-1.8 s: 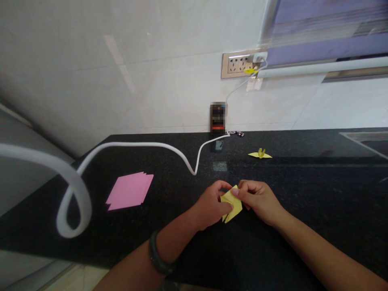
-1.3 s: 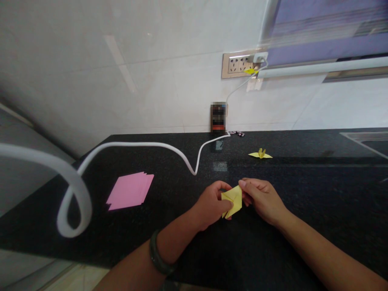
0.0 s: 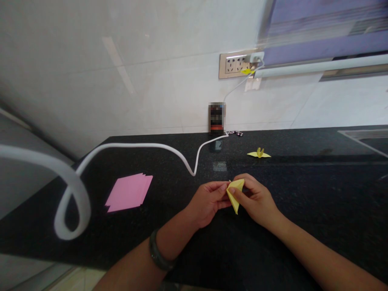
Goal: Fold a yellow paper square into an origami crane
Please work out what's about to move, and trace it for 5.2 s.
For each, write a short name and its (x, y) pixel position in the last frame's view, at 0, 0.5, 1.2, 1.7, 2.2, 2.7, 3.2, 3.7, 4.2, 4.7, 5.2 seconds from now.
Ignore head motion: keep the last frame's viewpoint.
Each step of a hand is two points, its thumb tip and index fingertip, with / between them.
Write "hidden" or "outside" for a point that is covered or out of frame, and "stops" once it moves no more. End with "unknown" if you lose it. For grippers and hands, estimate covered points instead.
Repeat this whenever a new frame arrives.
partly folded yellow origami paper: (235, 193) (235, 192) (228, 193) (226, 196) (228, 201) (228, 204) (229, 206) (229, 205) (228, 200) (227, 203) (227, 205)
left hand: (227, 186)/(234, 185) (230, 190)/(233, 186) (226, 187)/(229, 185) (226, 188)/(228, 191) (229, 189)/(229, 198) (231, 192)/(229, 201) (232, 193)/(229, 203) (231, 192)/(229, 200) (227, 190)/(227, 197) (229, 191)/(227, 198) (229, 194)/(229, 201)

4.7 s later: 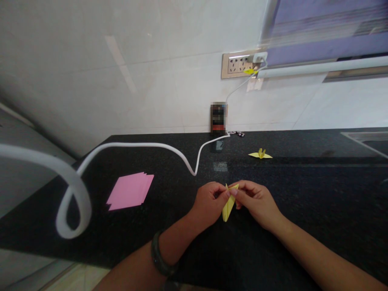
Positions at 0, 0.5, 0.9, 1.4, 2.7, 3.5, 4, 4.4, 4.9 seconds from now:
partly folded yellow origami paper: (229, 203) (229, 205) (232, 193) (232, 190) (234, 197) (230, 191) (230, 191) (233, 196) (231, 196)
left hand: (231, 191)/(229, 198) (232, 194)/(231, 201) (235, 195)/(231, 186) (230, 191)/(230, 191) (233, 193)/(231, 182) (230, 190)/(229, 185) (230, 189)/(229, 187) (232, 190)/(229, 180) (231, 190)/(230, 184)
right hand: (231, 191)/(229, 191) (235, 188)/(232, 195) (238, 185)/(235, 190) (234, 193)/(232, 190) (237, 191)/(235, 193) (234, 188)/(234, 186) (236, 188)/(235, 187) (235, 190)/(236, 192) (233, 190)/(233, 191)

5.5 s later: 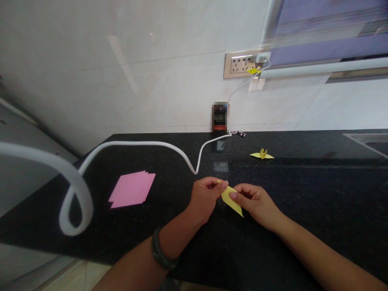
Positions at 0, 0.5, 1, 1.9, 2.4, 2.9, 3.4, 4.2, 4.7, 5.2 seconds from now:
partly folded yellow origami paper: (230, 199) (230, 192) (230, 192) (226, 188) (218, 181) (228, 190) (228, 179) (232, 190) (231, 186) (231, 185)
left hand: (228, 184)/(227, 186) (229, 185)/(230, 190) (228, 182)/(227, 190) (224, 179)/(226, 185) (215, 172)/(217, 178) (227, 182)/(228, 189) (227, 181)/(230, 185) (232, 188)/(233, 188) (234, 190)/(234, 179) (232, 186)/(237, 186)
right hand: (231, 194)/(232, 201) (229, 201)/(230, 203) (231, 200)/(230, 206) (230, 197)/(232, 205) (235, 198)/(233, 203) (230, 196)/(236, 209) (237, 189)/(238, 205) (236, 190)/(234, 190) (240, 192)/(235, 188) (240, 190)/(241, 186)

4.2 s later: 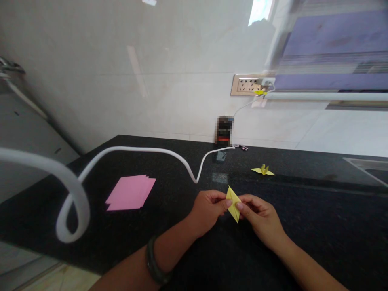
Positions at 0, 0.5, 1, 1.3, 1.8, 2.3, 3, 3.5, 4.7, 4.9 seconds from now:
partly folded yellow origami paper: (233, 205) (232, 201) (232, 199) (230, 202) (230, 202) (230, 202) (231, 202) (236, 209) (238, 213) (238, 213)
left hand: (233, 202)/(234, 203) (236, 205)/(235, 193) (233, 201)/(238, 201) (237, 209)/(240, 204) (238, 208)/(240, 201) (238, 208)/(240, 201) (239, 208)/(241, 204) (236, 207)/(235, 203) (239, 209)/(236, 208) (239, 209)/(236, 206)
right hand: (237, 205)/(235, 205) (241, 207)/(236, 202) (241, 205)/(242, 201) (242, 206)/(241, 205) (244, 206)/(242, 205) (243, 209)/(242, 207) (242, 210)/(239, 207) (242, 206)/(238, 207) (244, 210)/(239, 209) (244, 211)/(239, 209)

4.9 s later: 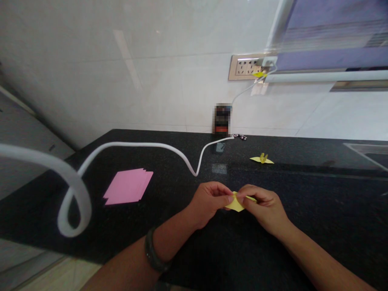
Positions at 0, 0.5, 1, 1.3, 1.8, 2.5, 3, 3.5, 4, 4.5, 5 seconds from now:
left hand: (237, 199)/(234, 196) (236, 198)/(236, 200) (233, 198)/(234, 200) (231, 197)/(233, 201) (231, 201)/(236, 205) (229, 201)/(229, 205) (233, 197)/(236, 201) (227, 183)/(228, 181) (232, 199)/(233, 201) (232, 200)/(233, 201) (235, 202)/(236, 201)
right hand: (242, 200)/(237, 198) (241, 197)/(236, 196) (237, 198)/(234, 201) (237, 199)/(234, 203) (236, 199)/(237, 206) (236, 201)/(233, 209) (241, 199)/(233, 186) (238, 196)/(236, 199) (236, 199)/(233, 198) (237, 199)/(232, 197) (242, 204)/(232, 202)

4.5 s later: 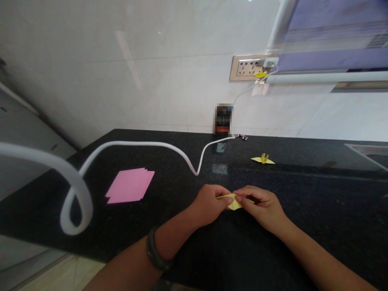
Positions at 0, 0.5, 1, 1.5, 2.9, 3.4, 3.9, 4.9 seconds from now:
left hand: (234, 199)/(235, 201) (236, 202)/(238, 201) (234, 200)/(236, 199) (236, 201)/(235, 195) (234, 197)/(235, 201) (232, 193)/(235, 193) (231, 194)/(234, 188) (229, 189)/(228, 190)
right hand: (239, 199)/(233, 196) (244, 203)/(234, 202) (240, 199)/(236, 197) (241, 200)/(237, 201) (241, 200)/(237, 205) (243, 196)/(242, 202) (243, 198)/(243, 204) (245, 191)/(242, 194)

